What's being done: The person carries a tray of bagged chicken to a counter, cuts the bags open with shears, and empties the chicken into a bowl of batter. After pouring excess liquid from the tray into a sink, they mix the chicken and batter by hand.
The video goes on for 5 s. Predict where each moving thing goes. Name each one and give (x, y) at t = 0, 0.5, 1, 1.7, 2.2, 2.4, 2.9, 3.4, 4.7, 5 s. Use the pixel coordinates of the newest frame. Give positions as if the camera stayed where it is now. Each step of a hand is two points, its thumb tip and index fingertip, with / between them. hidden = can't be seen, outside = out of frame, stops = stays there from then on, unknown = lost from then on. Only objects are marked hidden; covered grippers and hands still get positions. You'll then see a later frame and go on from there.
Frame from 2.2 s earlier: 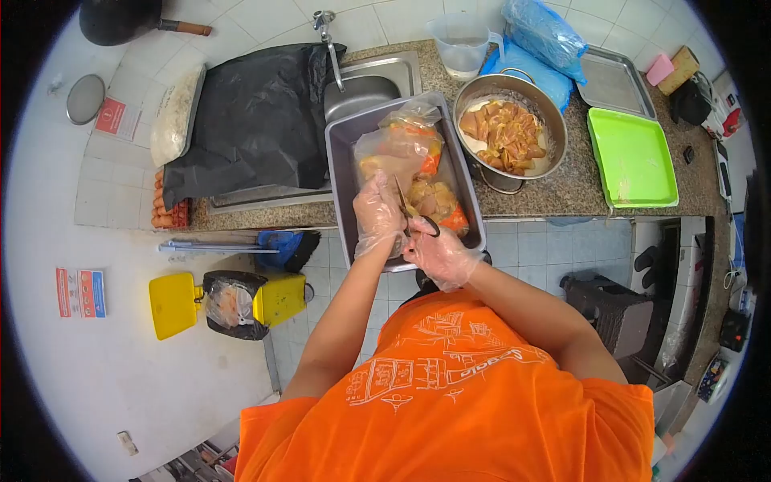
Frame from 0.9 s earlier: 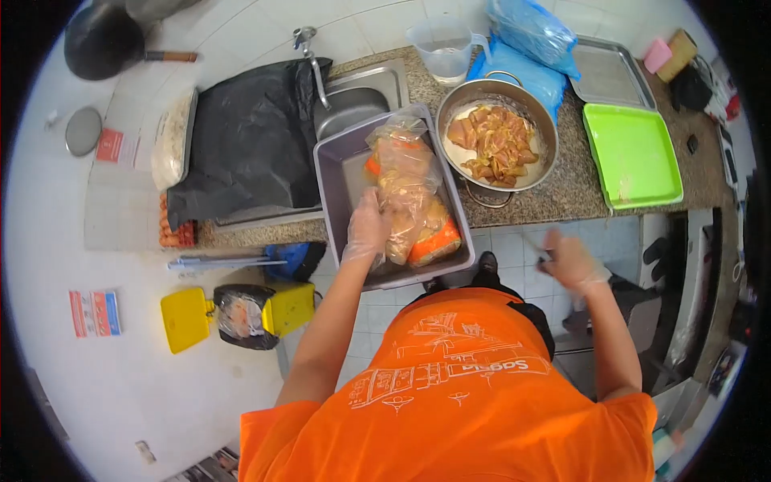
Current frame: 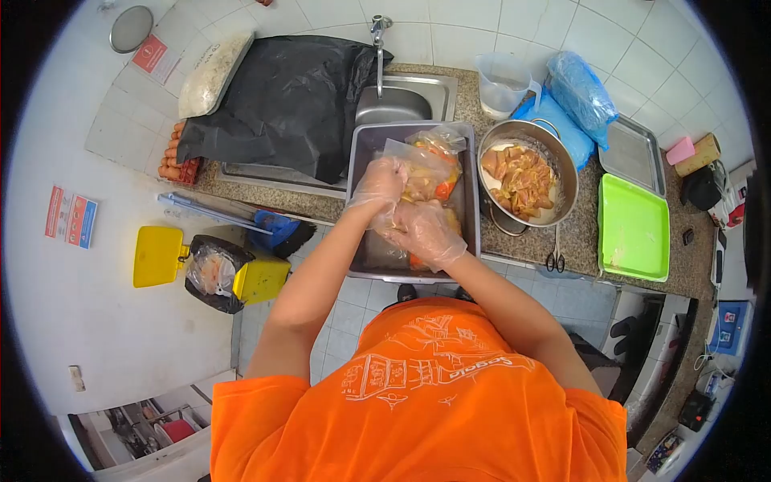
clear chicken bag with orange print: (410, 187) (436, 204) (427, 199) (426, 195) (433, 210) (428, 207) (438, 216) (438, 216) (422, 198) (428, 210)
bunch of raw chicken pieces: (412, 193) (439, 207) (434, 203) (430, 198) (433, 204) (430, 201) (490, 133) (531, 160) (523, 178) (523, 178)
left hand: (402, 171)/(400, 174) (403, 168)/(402, 171) (409, 206)/(409, 204) (430, 216)/(416, 198) (426, 190)/(422, 188) (417, 187)/(419, 184) (479, 125)/(477, 116) (530, 144)/(517, 148) (436, 207)/(440, 199) (415, 195)/(415, 182)
right hand: (392, 229)/(401, 219) (446, 248)/(458, 242) (414, 237)/(422, 212) (426, 211)/(442, 175) (429, 228)/(422, 193) (423, 220)/(412, 190) (483, 163)/(476, 123) (548, 158)/(552, 147) (426, 220)/(428, 182) (450, 195)/(453, 173)

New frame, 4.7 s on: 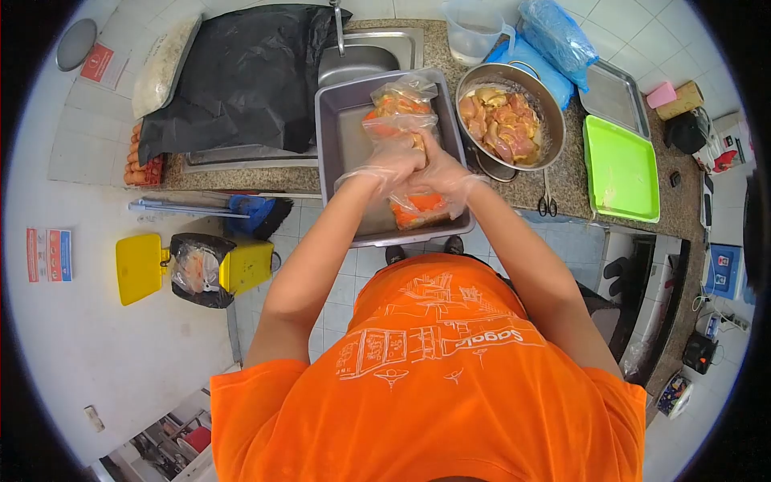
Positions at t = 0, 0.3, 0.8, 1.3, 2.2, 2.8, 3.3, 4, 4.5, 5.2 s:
black-handled kitchen shears: (547, 198) (547, 198) (547, 198) hidden hidden (547, 199) (534, 250) (408, 184) (421, 189) (416, 167)
clear chicken bag with orange print: (404, 151) (414, 162) (414, 158) (409, 158) (169, 264) hidden hidden hidden hidden hidden
clear chicken bag with orange print: (418, 206) (418, 206) (418, 206) (418, 206) (418, 206) (419, 185) (415, 175) (400, 175) (398, 184) (400, 188)
bunch of raw chicken pieces: (418, 206) (418, 206) (418, 206) (418, 206) (418, 206) (418, 181) (414, 180) (400, 173) (401, 185) (403, 192)
left hand: (418, 160)/(422, 151) (395, 150)/(392, 136) (404, 180)/(392, 152) (385, 191)/(381, 154) (169, 265)/(170, 261) (418, 209)/(408, 187) (402, 171)/(404, 161) (391, 180)/(394, 176) (395, 185)/(389, 183) (387, 187)/(386, 184)
right hand: (409, 175)/(406, 134) (433, 145)/(433, 121) (454, 128)/(454, 108) (463, 98)/(472, 88) (581, 116)/(586, 109) (547, 213)/(556, 201) (527, 247)/(521, 247) (404, 176)/(405, 194) (427, 178)/(434, 204) (408, 158)/(412, 167)

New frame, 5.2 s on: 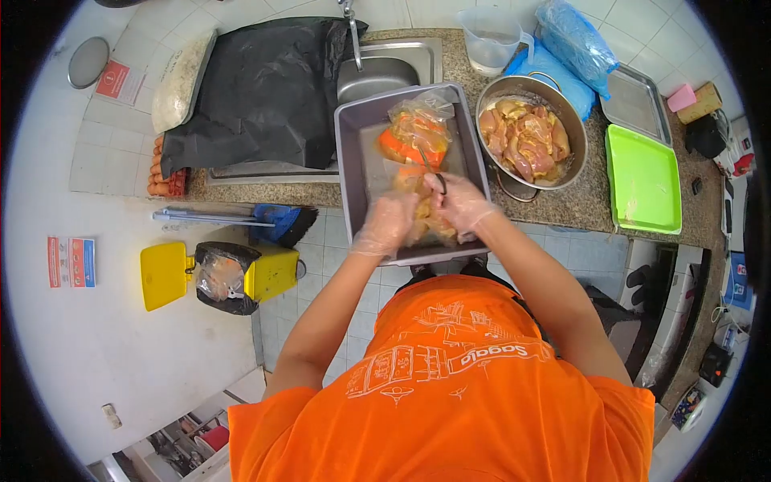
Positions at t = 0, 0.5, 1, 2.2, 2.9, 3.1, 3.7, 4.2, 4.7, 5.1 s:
black-handled kitchen shears: (436, 188) (587, 204) (573, 197) stops
clear chicken bag with orange print: (422, 207) (419, 206) (414, 203) (421, 212) (440, 221) (440, 221) (427, 210) (413, 217) stops
bunch of raw chicken pieces: (424, 211) (420, 203) (411, 203) (412, 191) (441, 145) (516, 117) (526, 137) stops
left hand: (408, 207)/(408, 203) (393, 183)/(395, 176) (413, 215)/(396, 193) (412, 171)/(415, 169) (458, 131)/(450, 110) (524, 113)/(516, 97) (417, 185)/(417, 177) (411, 181)/(409, 174) (440, 141)/(417, 124) (410, 115)/(404, 111)
right hand: (429, 178)/(433, 187) (589, 209)/(594, 205) (419, 222)/(415, 213) (411, 202)/(393, 171) (443, 161)/(444, 94) (533, 118)/(523, 81) (461, 173)/(453, 158) (412, 202)/(408, 180) (543, 123)/(551, 101) (581, 204)/(582, 203)

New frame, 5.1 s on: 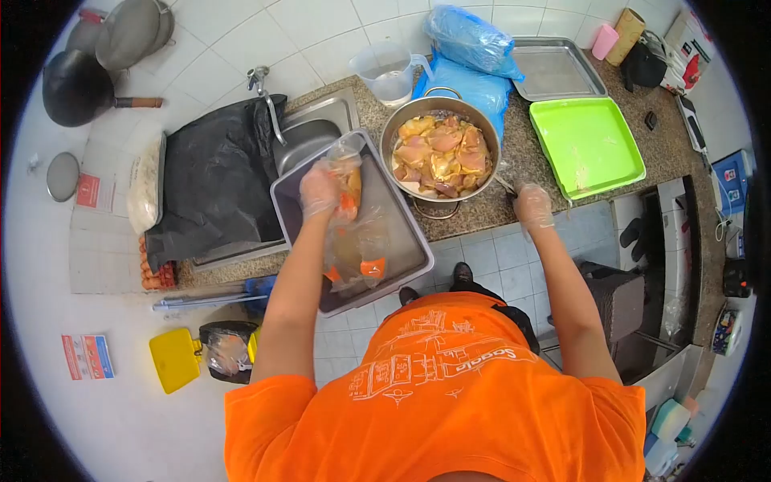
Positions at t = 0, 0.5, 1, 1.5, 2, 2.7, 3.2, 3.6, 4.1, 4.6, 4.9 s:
black-handled kitchen shears: (510, 189) (535, 207) (370, 249) (354, 228) (419, 250) (505, 197) stops
clear chicken bag with orange print: (346, 183) (343, 219) (356, 222) (346, 228) (340, 230) (339, 230) (344, 225) (353, 228) (344, 227) (353, 219) (355, 216)
bunch of raw chicken pieces: (348, 189) (345, 225) (360, 228) (352, 229) (345, 233) (342, 232) (344, 225) (353, 227) (344, 227) (353, 218) (354, 216)
left hand: (330, 173)/(325, 171) (322, 210)/(326, 207) (343, 223)/(343, 233) (339, 211)/(350, 220) (338, 228)/(322, 221) (329, 217)/(332, 208) (322, 191)/(323, 190) (320, 193)/(322, 186) (328, 219)/(327, 215) (360, 224)/(348, 216) (361, 237)/(355, 219)
right hand: (521, 195)/(523, 193) (540, 209)/(536, 189) (369, 245)/(382, 264) (354, 231)/(357, 237) (429, 269)/(435, 255) (366, 254)/(359, 240) (338, 244)/(355, 243) (368, 255)/(384, 254) (351, 234)/(344, 219) (367, 225)/(360, 215) (378, 236)/(370, 224)

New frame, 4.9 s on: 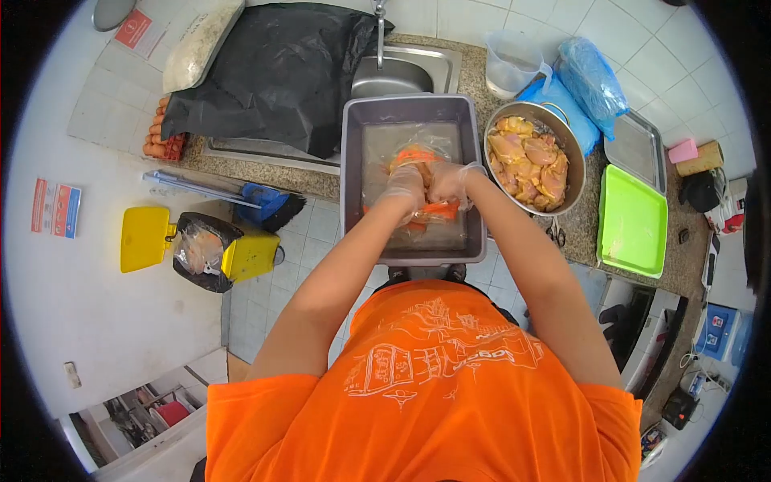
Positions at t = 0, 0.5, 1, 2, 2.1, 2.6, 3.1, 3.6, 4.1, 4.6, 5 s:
clear chicken bag with orange print: (423, 175) (409, 181) (411, 183) (417, 207) (417, 207) (417, 207) (431, 204) (409, 190) (420, 207) (434, 201) (424, 192)
bunch of raw chicken pieces: (423, 175) (413, 193) (411, 182) (416, 147) (417, 143) (444, 155) (521, 151) (535, 151) (531, 162) stops
left hand: (418, 198)/(418, 177) (408, 204)/(407, 177) (405, 188)/(401, 181) (421, 137)/(437, 141) (421, 128)/(437, 134) (466, 140)/(474, 150) (447, 177)/(444, 165) (412, 177)/(411, 172) (421, 176)/(417, 152) (417, 163)/(393, 141) (391, 190)/(372, 173)
right hand: (434, 205)/(429, 189) (420, 207)/(416, 190) (417, 203)/(412, 177) (422, 172)/(396, 132) (421, 166)/(397, 124) (459, 174)/(439, 124) (552, 161)/(557, 132) (513, 175)/(509, 151) (458, 190)/(454, 160) (539, 159)/(547, 133) (455, 215)/(460, 195)

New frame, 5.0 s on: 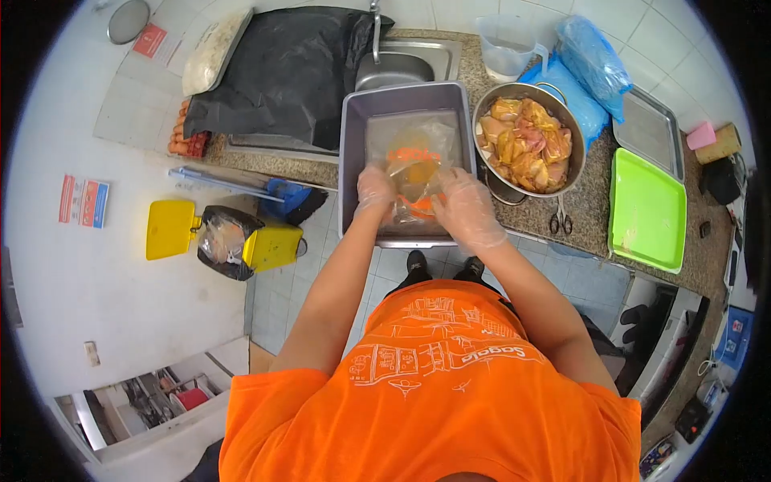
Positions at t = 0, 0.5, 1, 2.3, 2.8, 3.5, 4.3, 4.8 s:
gray plastic tub: (407, 164) (407, 164) (407, 164) (404, 165) (398, 184) (261, 261) (194, 275) (236, 375)
clear chicken bag with orange print: (407, 210) (410, 160) (421, 187) (409, 175) (373, 189) (251, 257) (201, 252) (212, 261)
clear chicken bag with orange print: (414, 176) (417, 133) (425, 148) (403, 142) (372, 158) (246, 235) (202, 246) (214, 256)
left hand: (388, 176)/(371, 161) (407, 148)/(400, 127) (402, 165)/(385, 152) (392, 158)/(387, 135) (353, 184)/(345, 158) (223, 258)/(214, 238) (186, 257)/(188, 253) (247, 308)/(250, 303)
right hand: (440, 196)/(444, 176) (414, 143)/(400, 150) (438, 152)/(436, 154) (466, 219)/(478, 210) (453, 232)/(450, 217) (312, 307)/(312, 290) (216, 322)/(221, 307) (263, 423)/(273, 419)

